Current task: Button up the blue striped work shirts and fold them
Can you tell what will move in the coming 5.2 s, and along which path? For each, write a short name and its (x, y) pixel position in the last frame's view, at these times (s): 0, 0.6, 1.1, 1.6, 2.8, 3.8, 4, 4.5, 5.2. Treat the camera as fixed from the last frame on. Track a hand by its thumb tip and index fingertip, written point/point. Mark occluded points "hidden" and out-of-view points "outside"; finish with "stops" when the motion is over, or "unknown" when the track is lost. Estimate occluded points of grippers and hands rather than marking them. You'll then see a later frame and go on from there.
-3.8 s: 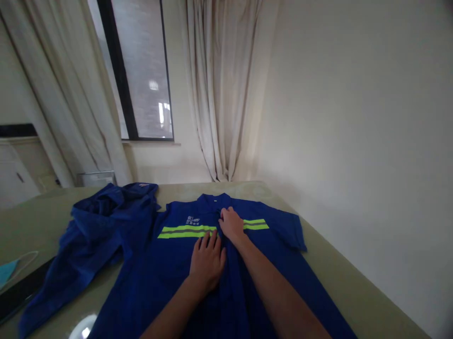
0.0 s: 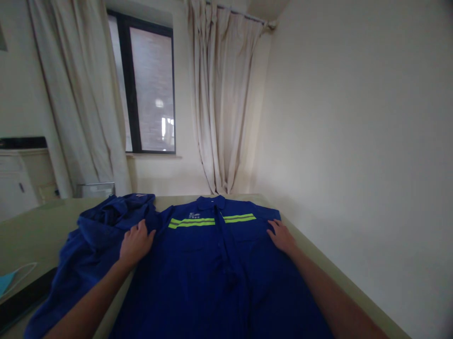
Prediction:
blue work shirt with neon stripes: (219, 259) (214, 255) (216, 255) (211, 250) (211, 256) (178, 233) (158, 227) (150, 234) (150, 234)
left hand: (152, 229)/(144, 220) (134, 213)/(128, 205) (204, 274)/(202, 251) (214, 272)/(215, 253) (211, 266)/(211, 273) (162, 183)/(165, 176) (145, 194)/(152, 185) (200, 272)/(203, 255) (196, 272)/(201, 256)
right hand: (269, 228)/(269, 221) (269, 223)/(267, 212) (215, 282)/(219, 255) (227, 244)/(221, 240) (235, 233)/(234, 241) (266, 230)/(263, 234) (254, 235)/(251, 239) (224, 266)/(220, 256) (221, 254)/(224, 259)

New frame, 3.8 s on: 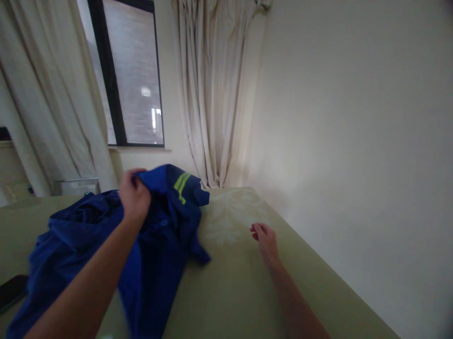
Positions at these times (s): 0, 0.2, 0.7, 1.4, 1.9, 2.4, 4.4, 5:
blue work shirt with neon stripes: (161, 231) (140, 225) (131, 233) (131, 233) (131, 233) (131, 228) (183, 286) (187, 257)
left hand: (140, 179)/(145, 171) (121, 192)/(131, 181) (186, 269)/(190, 251) (182, 269)/(188, 253) (176, 261)/(181, 257) (146, 253)/(152, 256) unknown
right hand: (255, 224)/(252, 227) (242, 229)/(239, 233) (210, 261)/(207, 252) (209, 248)/(212, 253) (208, 249)/(212, 257) (208, 248)/(212, 254) (218, 240)/(219, 227) (207, 188)/(199, 172)

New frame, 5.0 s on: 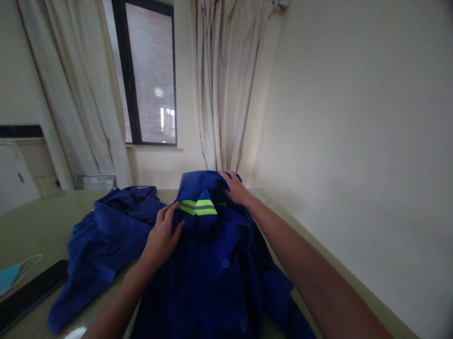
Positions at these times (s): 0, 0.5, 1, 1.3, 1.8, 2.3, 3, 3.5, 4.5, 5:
blue work shirt with neon stripes: (211, 254) (212, 256) (212, 259) (215, 263) (220, 258) (219, 258) (219, 259) (211, 254) stops
left hand: (180, 219)/(177, 205) (235, 313)/(240, 269) (163, 259)/(168, 242) (192, 247)/(195, 242) (202, 257)/(200, 250) (170, 240)/(171, 234) (174, 241)/(172, 237) (168, 224)/(167, 217) (190, 242)/(193, 240) (215, 285)/(211, 256)
right hand: (226, 188)/(218, 173) (252, 244)/(252, 228) (289, 226)/(284, 218) (269, 210)/(267, 204) (226, 227)/(235, 217) (228, 227)/(231, 217) unknown

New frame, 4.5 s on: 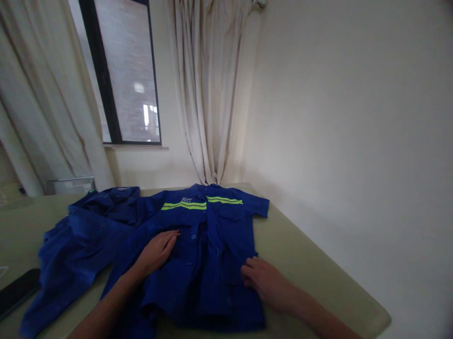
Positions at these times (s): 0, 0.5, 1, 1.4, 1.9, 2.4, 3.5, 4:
blue work shirt with neon stripes: (198, 245) (194, 245) (190, 235) (190, 238) stops
left hand: (175, 237)/(179, 235) (199, 273)/(197, 248) (191, 234)/(192, 229) (195, 273)/(196, 261) (187, 268)/(193, 269) (193, 263)/(195, 263) (193, 265)/(192, 267) (193, 268)/(191, 266)
right hand: (249, 282)/(246, 283) (209, 274)/(212, 246) (216, 232)/(224, 236) (232, 254)/(228, 246) (214, 244)/(214, 228) (201, 262)/(196, 265) (194, 273)/(192, 264) (197, 264)/(194, 264)

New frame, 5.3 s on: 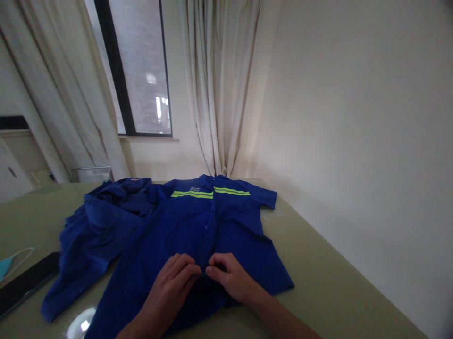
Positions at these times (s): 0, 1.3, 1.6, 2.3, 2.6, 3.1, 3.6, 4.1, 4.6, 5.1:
blue work shirt with neon stripes: (202, 237) (203, 238) (203, 241) (203, 240) (204, 241) (204, 241) (204, 242) (204, 245) stops
left hand: (198, 273)/(200, 275) (208, 282)/(211, 287) (204, 269)/(199, 284) (218, 309)/(220, 311) (205, 288)/(220, 275) (201, 266)/(204, 253) (220, 318)/(229, 310) (200, 285)/(210, 279) (208, 305)/(215, 302) (212, 312)/(218, 312)
right hand: (204, 269)/(211, 275) (206, 262)/(219, 276) (201, 288)/(214, 277) (208, 265)/(214, 249) (216, 244)/(216, 239) (225, 276)/(209, 260) (209, 280)/(216, 267) (226, 299)/(219, 276) (227, 300)/(224, 288) (224, 303)/(228, 301)

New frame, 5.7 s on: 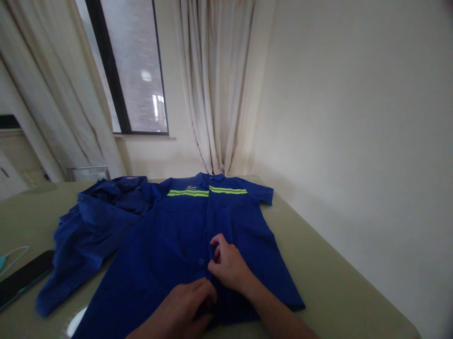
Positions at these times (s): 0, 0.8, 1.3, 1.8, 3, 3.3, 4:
blue work shirt with neon stripes: (200, 242) (200, 239) (200, 240) (201, 240) (203, 232) stops
left hand: (206, 314)/(213, 307) (206, 258)/(209, 261) (210, 255)/(205, 264) (206, 256)/(209, 257) (200, 242)/(203, 243) (200, 238)/(203, 238) (200, 238)/(204, 239)
right hand: (213, 264)/(209, 248) (210, 251)/(212, 244) (211, 249)/(214, 245) (204, 263)/(214, 256) (210, 230)/(213, 235) (209, 232)/(208, 232) (206, 239)/(203, 240)

